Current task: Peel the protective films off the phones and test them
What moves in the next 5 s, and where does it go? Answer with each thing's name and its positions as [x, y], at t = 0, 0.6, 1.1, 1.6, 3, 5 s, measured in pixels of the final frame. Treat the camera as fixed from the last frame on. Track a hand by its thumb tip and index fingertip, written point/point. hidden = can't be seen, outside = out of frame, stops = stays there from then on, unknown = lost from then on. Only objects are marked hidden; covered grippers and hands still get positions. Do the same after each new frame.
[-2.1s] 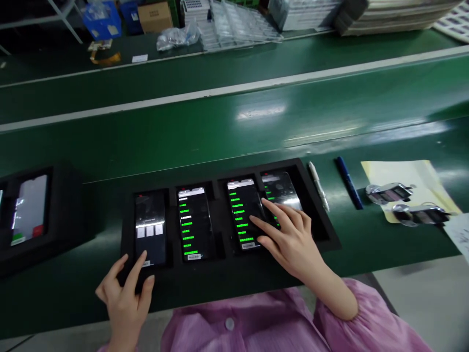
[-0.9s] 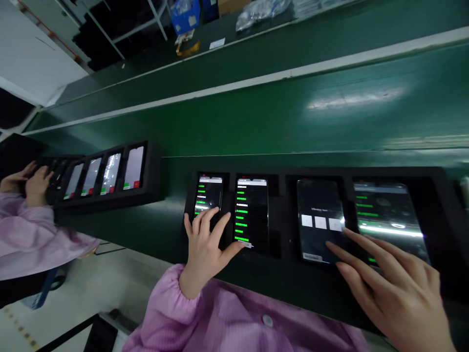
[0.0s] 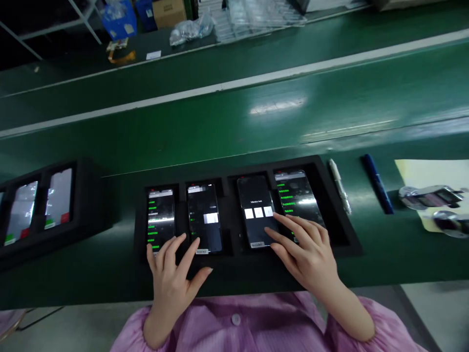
black smartphone: [160, 221] [160, 221] [160, 221] [160, 221] [160, 221] outside
left hand: [203, 261]/[197, 241] [208, 261]/[202, 239] [208, 261]/[203, 240] [207, 261]/[203, 240] [125, 245]/[132, 225] unknown
right hand: [273, 237]/[266, 229] [273, 234]/[266, 224] [314, 234]/[292, 228] [319, 241]/[297, 240] [280, 231]/[258, 216] [189, 207]/[185, 198]

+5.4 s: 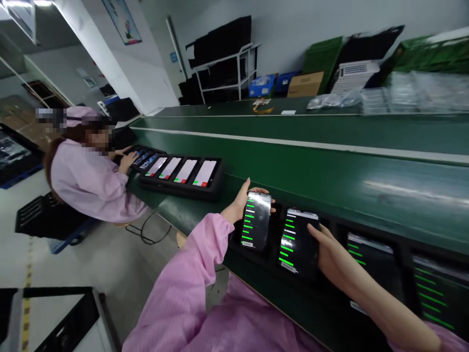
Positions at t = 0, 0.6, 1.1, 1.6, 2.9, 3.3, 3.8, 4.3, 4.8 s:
black smartphone: [256, 221] [265, 224] stops
left hand: [251, 173]/[269, 195] [266, 200]/[267, 200] [255, 228]/[256, 215] [273, 222]/[274, 208] [249, 230]/[253, 222] [238, 251]/[245, 242] [256, 262]/[261, 251] [251, 258]/[256, 250] [241, 250]/[244, 242]
right hand: [305, 221]/[301, 215] [328, 252]/[322, 238] [330, 248]/[325, 239] [293, 222]/[293, 215] [323, 253]/[315, 248] [320, 284]/[312, 276] [301, 279]/[296, 271] [315, 285]/[308, 277] [291, 274]/[287, 265]

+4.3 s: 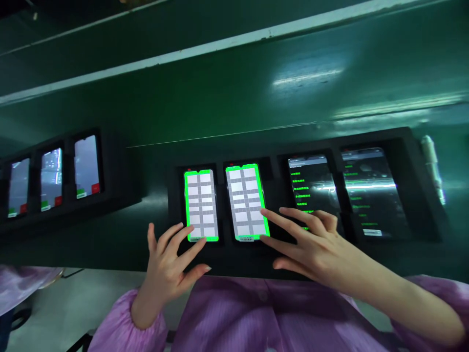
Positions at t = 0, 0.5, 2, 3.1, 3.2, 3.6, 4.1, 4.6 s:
left hand: [203, 259]/[205, 241] [187, 257]/[189, 241] [199, 205]/[198, 193] [213, 251]/[211, 228] [207, 249]/[207, 228] [190, 248]/[191, 231] [197, 251]/[196, 231] [210, 253]/[208, 230]
right hand: [273, 256]/[262, 238] [247, 261]/[241, 238] [251, 196]/[244, 183] [235, 242]/[234, 224] [240, 242]/[237, 225] [280, 238]/[267, 225] [238, 244]/[236, 227] [248, 253]/[242, 234]

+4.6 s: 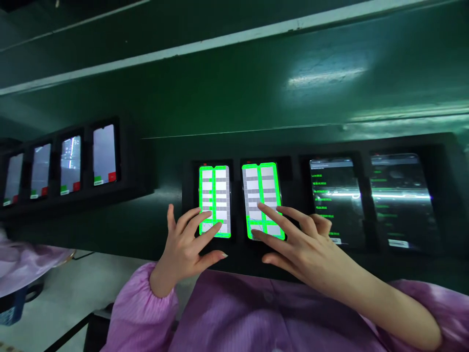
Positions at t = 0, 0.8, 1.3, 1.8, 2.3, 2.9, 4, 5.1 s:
left hand: [223, 249]/[220, 226] [232, 242]/[229, 220] [229, 186]/[226, 172] [232, 188]/[227, 170] [216, 219]/[221, 207] [195, 223]/[199, 210] [199, 208]/[203, 195] [227, 214]/[227, 196]
right hand: [263, 253]/[255, 233] [273, 234]/[265, 218] [254, 187]/[251, 172] [254, 228]/[248, 211] [251, 228]/[247, 212] [294, 219]/[281, 209] [288, 206]/[276, 193] [254, 198]/[248, 184]

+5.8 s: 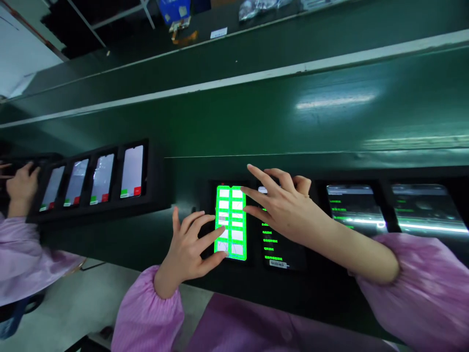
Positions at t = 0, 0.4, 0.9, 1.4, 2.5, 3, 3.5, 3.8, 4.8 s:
left hand: [222, 245]/[225, 229] [221, 238]/[224, 222] [217, 239]/[219, 224] [204, 243]/[210, 231] [258, 276]/[246, 244] [267, 248]/[260, 224] [248, 255]/[248, 240] [257, 252]/[250, 232] [227, 248]/[214, 226]
right hand: [247, 203]/[245, 191] [256, 213]/[254, 202] unknown

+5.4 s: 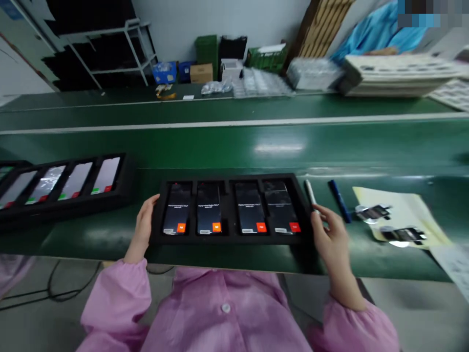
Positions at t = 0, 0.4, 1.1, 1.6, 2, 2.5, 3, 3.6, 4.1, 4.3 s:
black foam phone tray: [230, 209] [239, 199] stops
left hand: [150, 202]/[158, 197] [181, 194]/[179, 198] [168, 188]/[165, 187] [176, 168]/[179, 173] [181, 175]/[184, 178] [216, 177]/[216, 180] [194, 205]/[196, 198] [198, 215]/[201, 206] [206, 228]/[209, 215] [204, 227]/[208, 216]
right hand: [313, 212]/[312, 205] [305, 193]/[301, 193] unknown

